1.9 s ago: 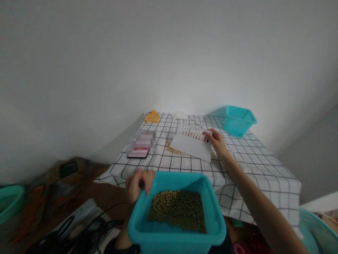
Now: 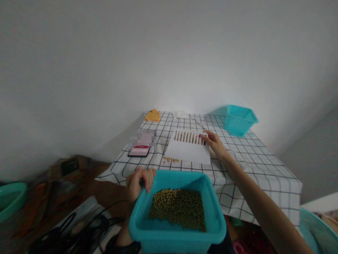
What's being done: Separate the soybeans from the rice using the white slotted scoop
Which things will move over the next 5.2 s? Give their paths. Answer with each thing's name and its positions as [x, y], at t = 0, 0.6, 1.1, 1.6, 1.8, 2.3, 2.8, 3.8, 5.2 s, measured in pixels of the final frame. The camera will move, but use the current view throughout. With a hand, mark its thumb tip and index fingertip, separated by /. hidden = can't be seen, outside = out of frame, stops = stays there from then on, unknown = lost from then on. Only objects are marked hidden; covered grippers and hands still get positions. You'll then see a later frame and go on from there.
white slotted scoop: [189, 147] [188, 148] [188, 147] [187, 148] [186, 149] [183, 154] [187, 148] [195, 139] [193, 138]
right hand: [201, 135]/[202, 141] [200, 136]/[201, 141] [200, 135]/[201, 141] [199, 136]/[199, 142] [199, 137]/[199, 142] [194, 143]/[197, 148] [200, 137]/[200, 141] [209, 129]/[209, 132] [207, 130]/[205, 127]

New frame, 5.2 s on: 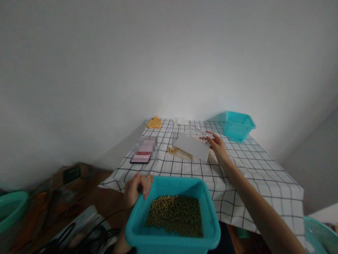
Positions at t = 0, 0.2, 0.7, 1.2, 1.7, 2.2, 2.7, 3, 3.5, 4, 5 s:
white slotted scoop: [193, 144] [197, 142] [202, 135] [189, 141] [188, 141] [183, 142] [183, 142] [181, 144] [180, 145] [179, 146] [178, 147]
right hand: [206, 136]/[205, 133] [211, 135]/[213, 129] [212, 136]/[213, 134] [200, 144]/[198, 138] [199, 145]/[196, 137] [196, 146]/[191, 142] [194, 146]/[191, 142] [195, 146]/[194, 149] [195, 147]/[192, 151] [195, 146]/[192, 149] [193, 147]/[188, 149]

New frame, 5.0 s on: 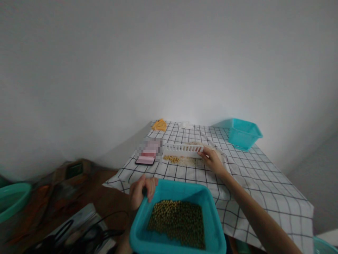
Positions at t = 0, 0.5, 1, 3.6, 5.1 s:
white slotted scoop: [183, 151] [183, 151] [182, 152] [183, 158] [187, 156]
right hand: [198, 152]/[193, 153] [198, 153]/[194, 154] [197, 153]/[194, 156] [196, 157]/[194, 160] [199, 156]/[197, 157]

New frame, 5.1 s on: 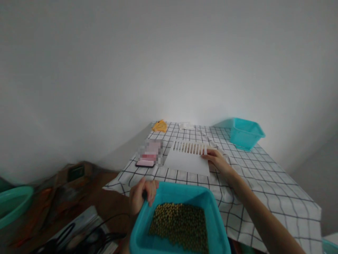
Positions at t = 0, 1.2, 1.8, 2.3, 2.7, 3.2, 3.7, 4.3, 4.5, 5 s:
white slotted scoop: [188, 158] [187, 157] [186, 159] [183, 164] [184, 161] [185, 157] [187, 154] [185, 159] stops
right hand: [201, 157]/[198, 158] [200, 158]/[196, 157] [199, 159]/[194, 158] [197, 164]/[193, 164] [199, 161]/[196, 161] [200, 159]/[195, 157] [201, 156]/[197, 155] [199, 160]/[194, 158] [199, 160]/[193, 159] [199, 161]/[195, 161]

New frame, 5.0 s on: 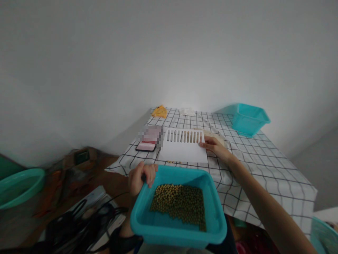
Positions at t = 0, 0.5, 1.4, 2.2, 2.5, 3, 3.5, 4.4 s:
white slotted scoop: [184, 145] [183, 148] [182, 148] [193, 134] [191, 138] [188, 140] [187, 141] [184, 143]
right hand: [199, 146]/[195, 146] [198, 148]/[192, 147] [197, 148]/[196, 151] [206, 136]/[205, 136] [203, 138]/[202, 138] [201, 141]/[199, 141] [200, 142]/[196, 141] [198, 143]/[195, 144]

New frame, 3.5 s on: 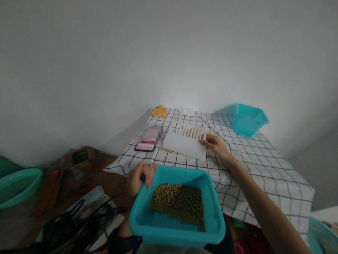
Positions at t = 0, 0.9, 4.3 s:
teal plastic tub of soybeans: [177, 205] [176, 204] [165, 204]
left hand: [143, 160]/[146, 187] [143, 160]/[146, 186] [130, 159]/[133, 183]

